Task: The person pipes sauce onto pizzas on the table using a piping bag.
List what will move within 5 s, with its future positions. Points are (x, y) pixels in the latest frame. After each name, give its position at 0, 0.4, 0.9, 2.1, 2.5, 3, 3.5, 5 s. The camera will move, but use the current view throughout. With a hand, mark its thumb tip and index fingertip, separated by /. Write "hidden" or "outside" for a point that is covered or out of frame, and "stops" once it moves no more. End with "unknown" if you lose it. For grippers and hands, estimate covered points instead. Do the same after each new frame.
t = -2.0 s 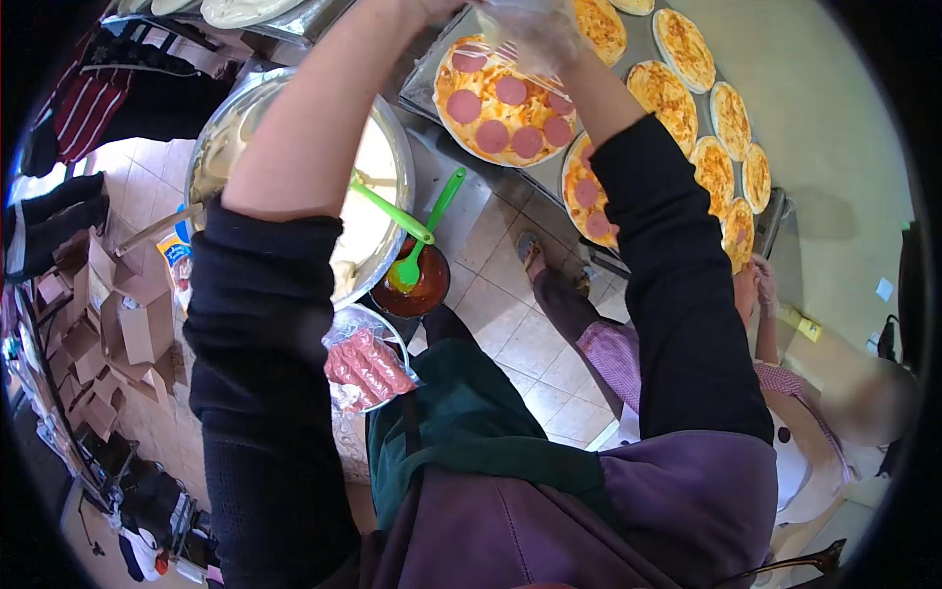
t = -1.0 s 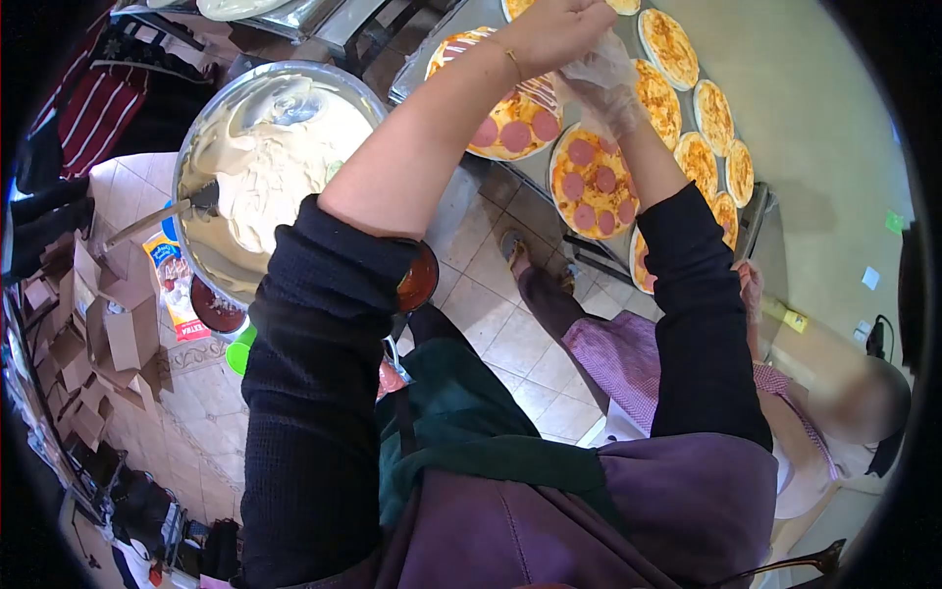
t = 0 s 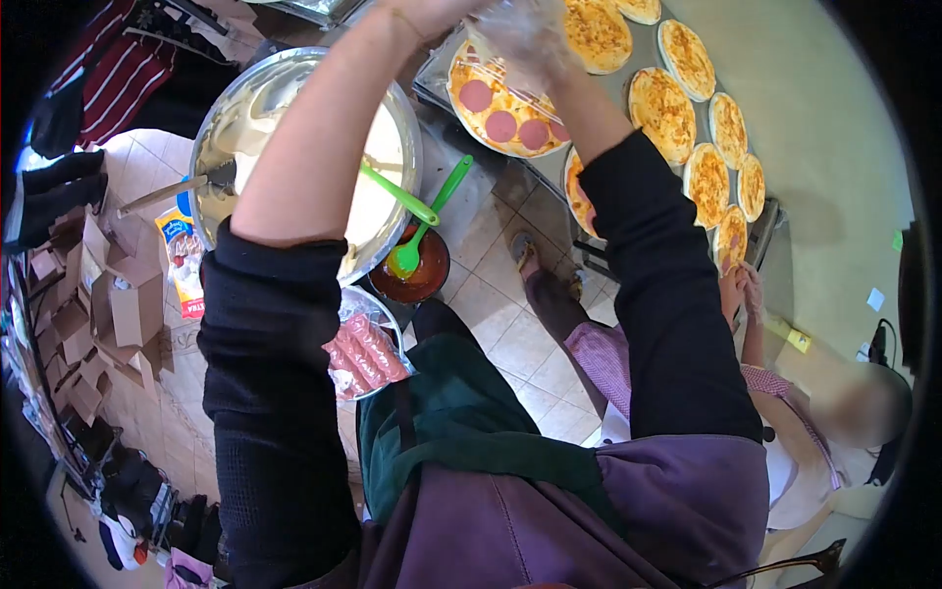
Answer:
piping bag of white sauce: (493, 29) (585, 91) (506, 52) (525, 73) (545, 101) (503, 89) (496, 98) (716, 161)
left hand: outside (604, 33)/(604, 52) outside (534, 3)/(532, 29) (551, 40)/(554, 64) (516, 7)/(522, 35) (515, 22)/(517, 47) (758, 128)/(750, 126)
right hand: (479, 20)/outside (544, 72)/(551, 55) (474, 48)/(474, 24) (484, 64)/(489, 51) (508, 81)/(508, 71) (474, 86)/(479, 71) (468, 87)/(471, 74) (695, 128)/(705, 117)

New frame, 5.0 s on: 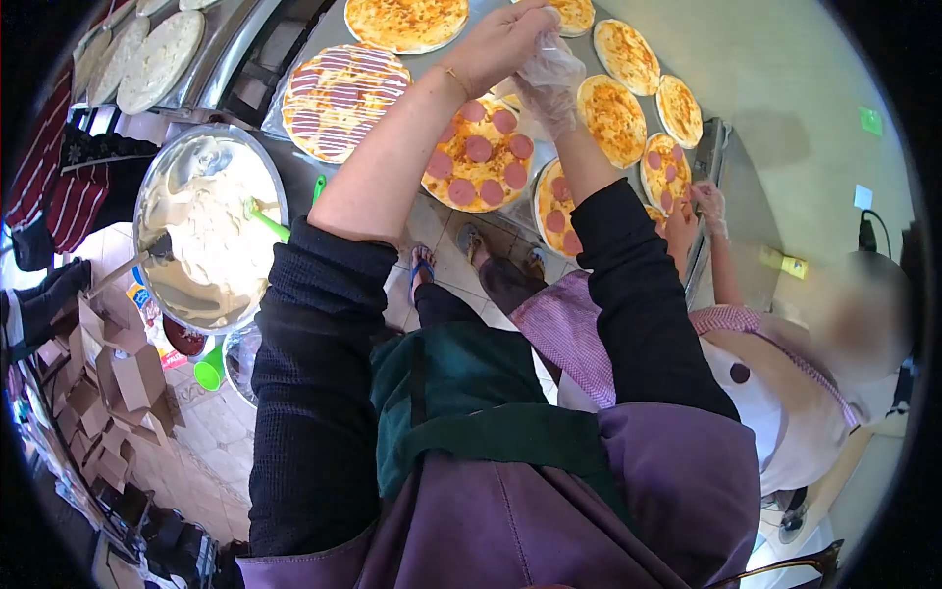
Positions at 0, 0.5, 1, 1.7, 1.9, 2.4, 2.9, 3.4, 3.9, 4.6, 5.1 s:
piping bag of white sauce: (530, 77) (516, 81) (493, 77) (471, 81) (501, 95) (455, 88) (520, 112) (522, 117) (435, 107) (424, 115) (478, 140)
left hand: (542, 11)/(550, 18) (538, 15)/(547, 29) (516, 6)/(527, 17) (486, 6)/(500, 22) (517, 23)/(534, 33) (463, 11)/(477, 23) (526, 51)/(533, 64) (528, 62)/(532, 76) (433, 31)/(448, 46) (419, 45)/(434, 61) (470, 80)/(481, 93)
right hand: (497, 55)/(509, 38) (500, 56)/(508, 42) (489, 38)/(482, 25) (476, 40)/(466, 32) (487, 66)/(484, 54) (458, 42)/(448, 38) (489, 87)/(490, 73) (490, 101)/(491, 86) (408, 93)/(414, 79) (398, 107)/(403, 92) (445, 131)/(446, 111)

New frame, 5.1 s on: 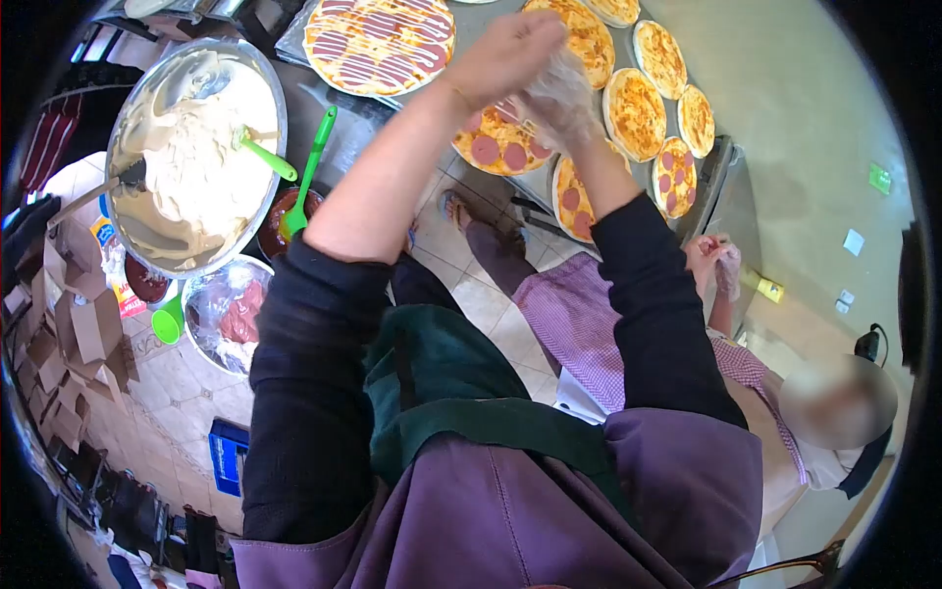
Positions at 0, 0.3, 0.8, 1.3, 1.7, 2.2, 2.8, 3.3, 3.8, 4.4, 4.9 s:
piping bag of white sauce: (539, 94) (508, 83) (496, 85) (547, 125) (513, 116) (479, 104) (479, 113) (494, 130) (537, 151) (557, 157) (570, 197)
left hand: (553, 31)/(557, 47) (532, 15)/(536, 34) (514, 12)/(521, 35) (562, 66)/(563, 82) (529, 49)/(527, 73) (489, 32)/(493, 48) (483, 48)/(491, 69) (499, 72)/(513, 87) (567, 95)/(574, 107) (660, 270)/(652, 260) (623, 316)/(623, 299)
right hand: (501, 77)/(507, 57) (482, 59)/(483, 50) (465, 66)/(471, 52) (507, 103)/(513, 86) (479, 97)/(485, 83) (454, 88)/(457, 76) (448, 103)/(451, 85) (457, 118)/(460, 95) (505, 118)/(508, 90) (641, 216)/(643, 211) (606, 211)/(631, 209)

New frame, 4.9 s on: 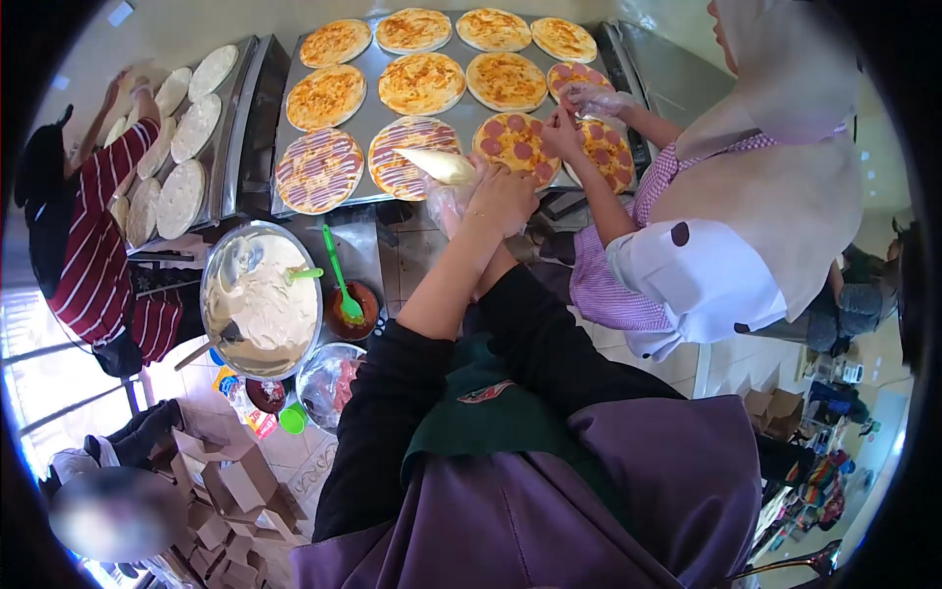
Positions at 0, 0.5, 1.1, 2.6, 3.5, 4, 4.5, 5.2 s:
piping bag of white sauce: (442, 166) (429, 176) (431, 179) (474, 134) (467, 147) (465, 154) (489, 132) (510, 141)
left hand: (535, 199)/(528, 190) (524, 219)/(513, 213) (531, 224)/(519, 218) (550, 163)/(546, 161) (546, 182)/(540, 172) (541, 180)/(540, 175) (557, 163)/(555, 161) (566, 172)/(565, 168)
right hand: (489, 154)/(505, 138) (419, 183)/(462, 162) (429, 201)/(454, 172) (524, 133)/(507, 113) (544, 112)/(517, 108) (547, 107)/(527, 100) (550, 98)/(523, 91) (538, 106)/(514, 107)

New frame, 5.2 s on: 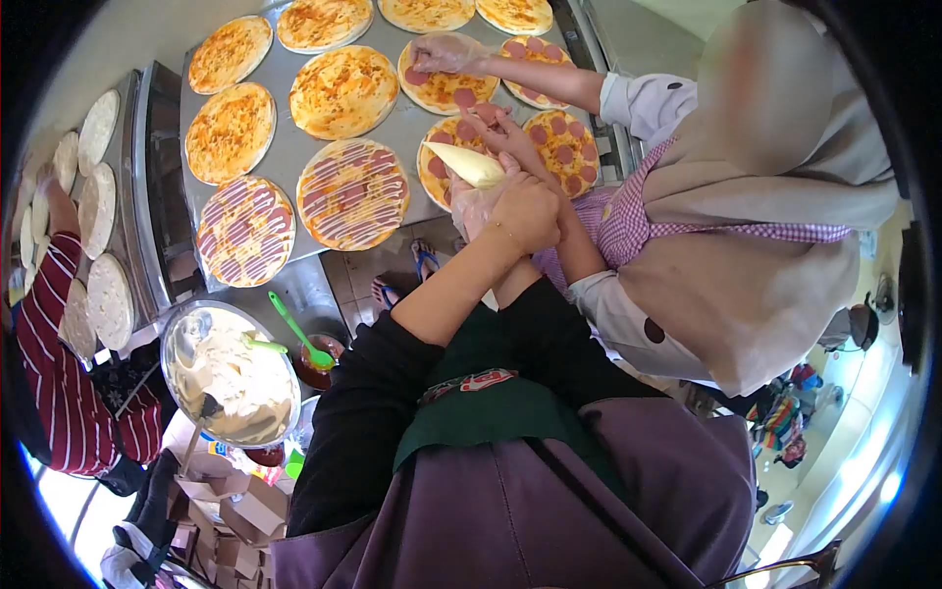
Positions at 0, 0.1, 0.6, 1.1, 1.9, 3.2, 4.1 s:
left hand: (547, 221)/(543, 213) (548, 221)/(544, 212) (553, 232)/(546, 222) (558, 237)/(553, 228) (559, 235)/(552, 224) (564, 235)/(557, 224) (555, 231)/(551, 220)
right hand: (496, 106)/(465, 106) (498, 101)/(466, 101) (512, 99)/(479, 98) (518, 96)/(482, 96) (508, 105)/(472, 108) (517, 97)/(482, 90) (521, 100)/(490, 89)

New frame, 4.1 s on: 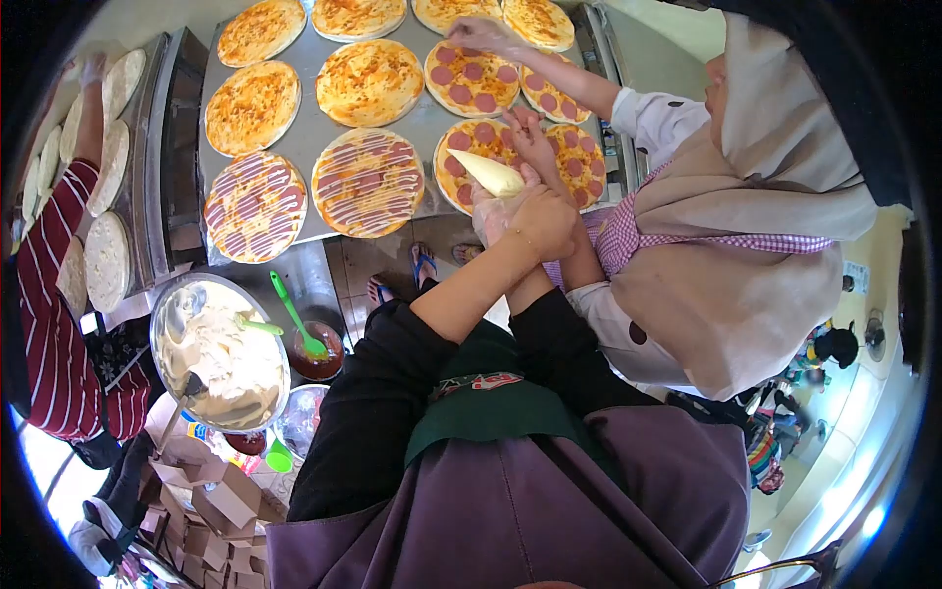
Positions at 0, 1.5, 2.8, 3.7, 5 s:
piping bag of white sauce: (490, 174) (491, 175) (506, 158) (504, 127) (525, 117)
left hand: (560, 236)/(556, 226) (560, 241)/(555, 231) (570, 202)/(567, 196) (534, 76)/(544, 79) (538, 86)/(534, 94)
right hand: (534, 118)/(506, 105) (535, 112)/(527, 98) (505, 156)/(511, 151) (499, 102)/(508, 95) (502, 112)/(513, 100)

